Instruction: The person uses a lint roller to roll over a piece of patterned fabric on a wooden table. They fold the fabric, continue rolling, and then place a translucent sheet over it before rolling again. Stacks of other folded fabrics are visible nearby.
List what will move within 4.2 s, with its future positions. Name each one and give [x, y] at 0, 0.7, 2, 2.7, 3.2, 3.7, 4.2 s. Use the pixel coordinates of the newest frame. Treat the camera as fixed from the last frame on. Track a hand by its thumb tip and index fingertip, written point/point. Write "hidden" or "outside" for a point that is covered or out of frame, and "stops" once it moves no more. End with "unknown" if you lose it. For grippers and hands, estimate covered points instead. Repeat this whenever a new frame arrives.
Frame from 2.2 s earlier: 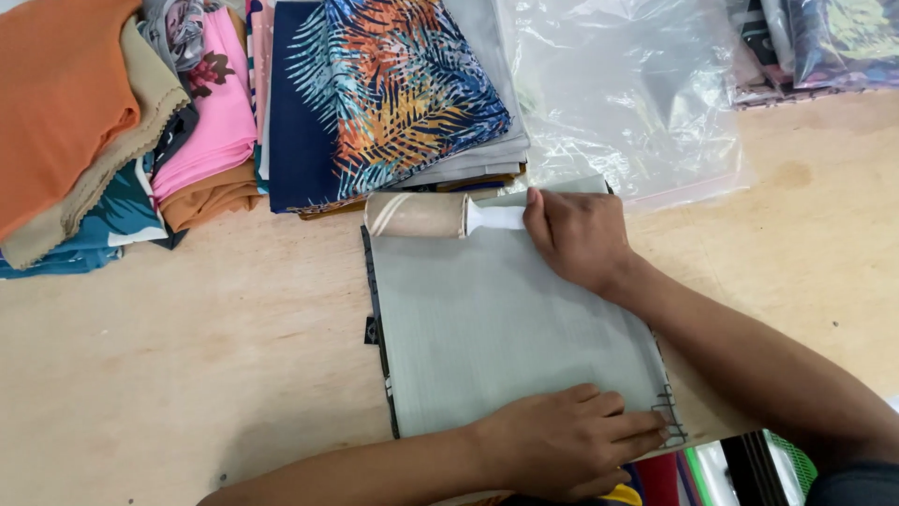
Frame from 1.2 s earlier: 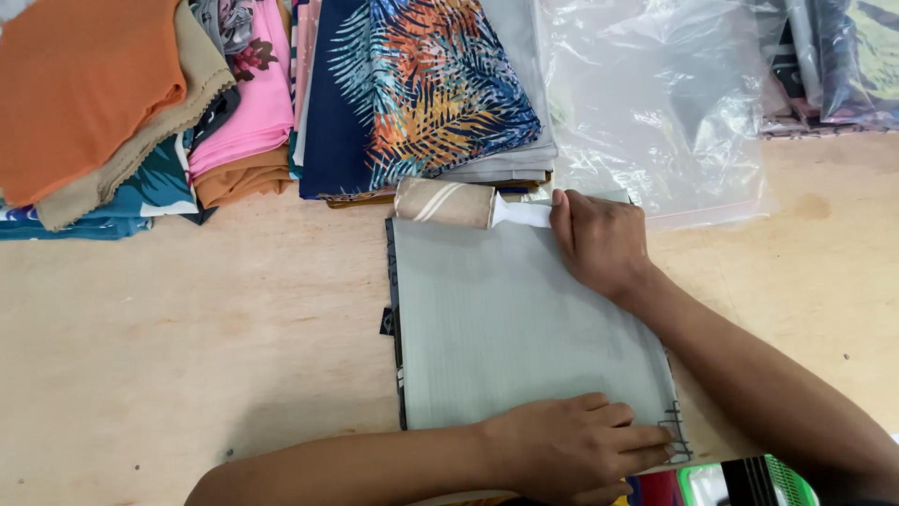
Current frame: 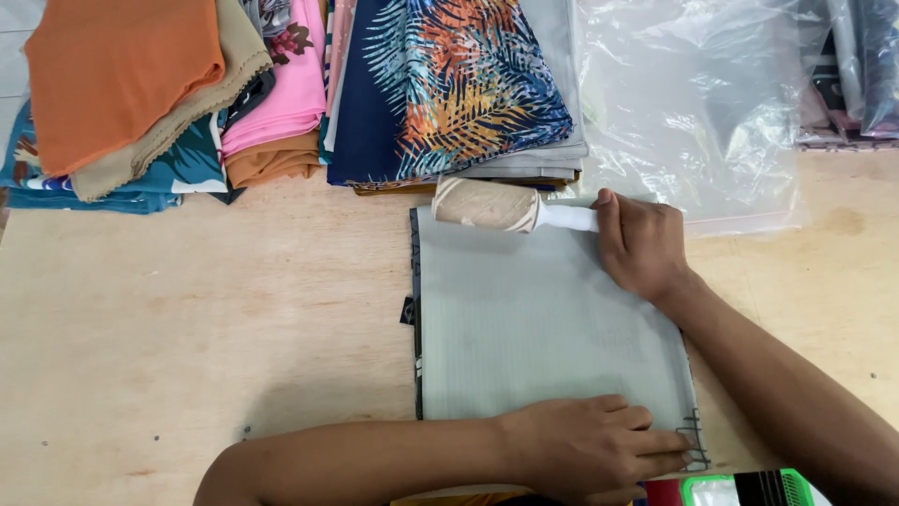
lint roller with tan roll and white handle: [507, 209] [512, 197] [533, 276] [519, 230] [518, 259] [520, 204] [526, 212]
left hand: [642, 495]/[680, 459] [641, 496]/[681, 460] [635, 472]/[679, 463] [635, 476]/[678, 465] [637, 484]/[673, 469] stops
right hand: [607, 198]/[612, 233] [614, 191]/[617, 230] [607, 206]/[614, 247] [610, 204]/[614, 246] [607, 202]/[602, 238] [617, 190]/[628, 242] [614, 193]/[625, 241]

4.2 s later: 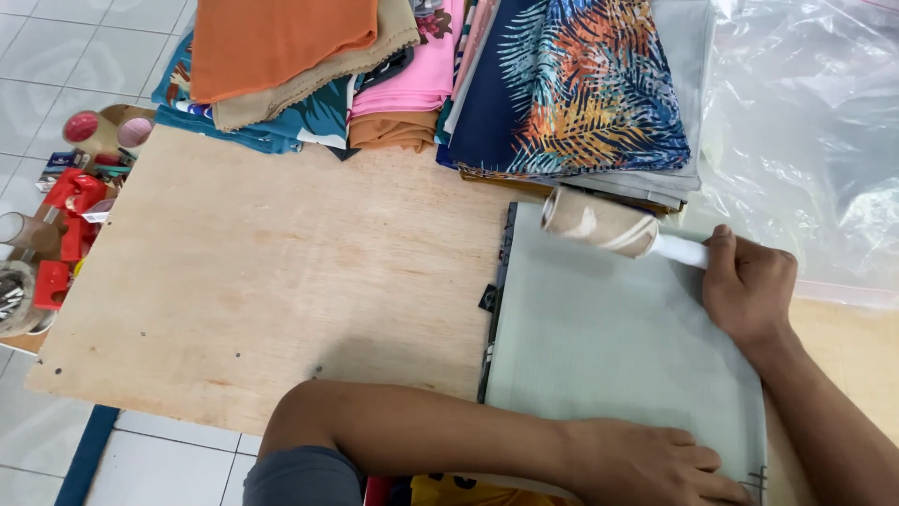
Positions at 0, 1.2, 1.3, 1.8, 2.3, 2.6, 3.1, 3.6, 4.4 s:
lint roller with tan roll and white handle: [622, 231] [607, 304] [604, 258] [648, 233] [711, 217] [708, 278] [752, 237] [784, 257] [824, 267]
left hand: outside outside/[708, 505] outside outside/[682, 504] outside outside outside stops
right hand: [723, 230]/[722, 280] [708, 245]/[692, 276] [715, 236]/[705, 277] [770, 216]/[744, 249] [832, 234]/[795, 257] [829, 247]/[799, 283] [886, 241]/[855, 286] [898, 248]/[889, 300] outside

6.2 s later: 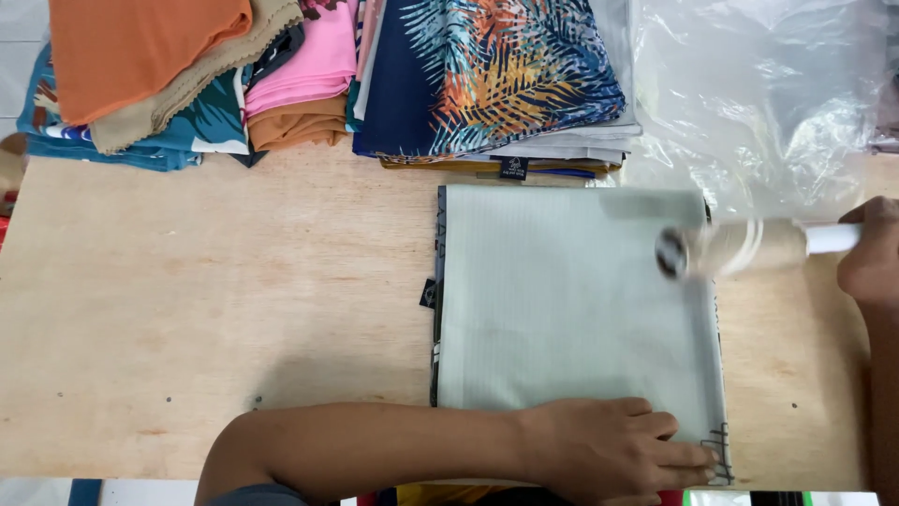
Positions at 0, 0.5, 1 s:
lint roller with tan roll and white handle: [763, 245] [738, 230] hidden
right hand: [870, 206]/[854, 230] [858, 201]/[829, 234] unknown

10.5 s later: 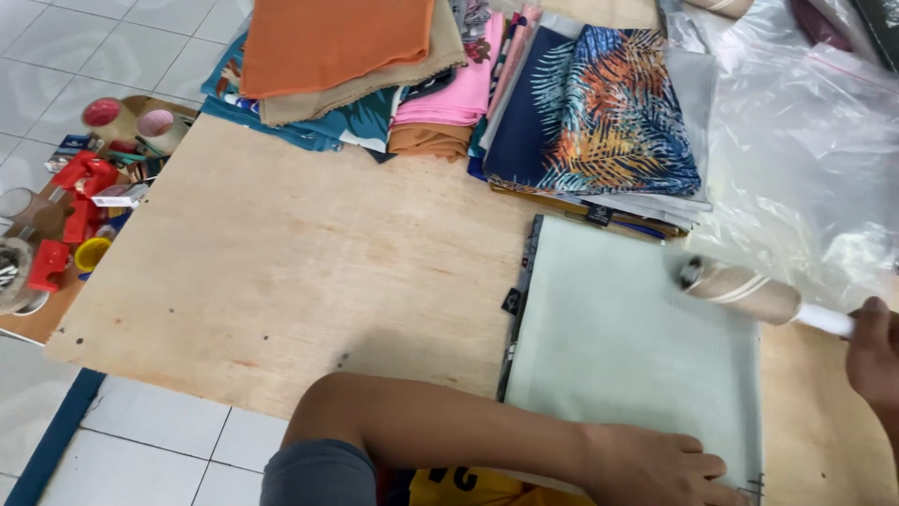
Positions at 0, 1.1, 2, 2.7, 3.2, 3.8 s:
lint roller with tan roll and white handle: [764, 299] [761, 342] [823, 393] [780, 464] [763, 443] [772, 408]
left hand: outside outside [732, 290]/[757, 286] [740, 288]/[753, 281] [730, 286]/[761, 267] [737, 284]/[724, 281]
right hand: [878, 299]/[841, 326] [877, 320]/[842, 339] outside [858, 453]/[850, 458] [861, 430]/[839, 448] [879, 418]/[850, 453]

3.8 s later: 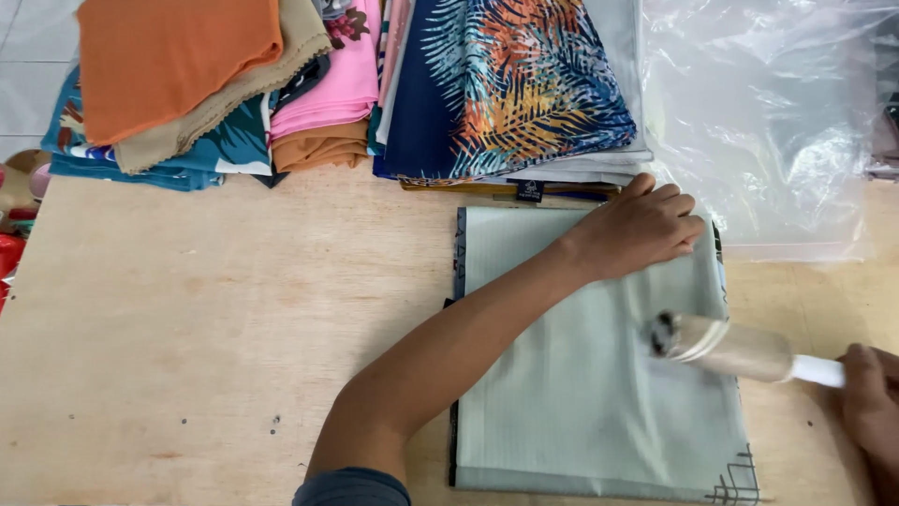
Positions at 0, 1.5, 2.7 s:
lint roller with tan roll and white handle: [750, 353] [753, 396] [740, 418]
right hand: [860, 347]/[834, 387] [877, 357]/[843, 389] [835, 365]/[828, 411]

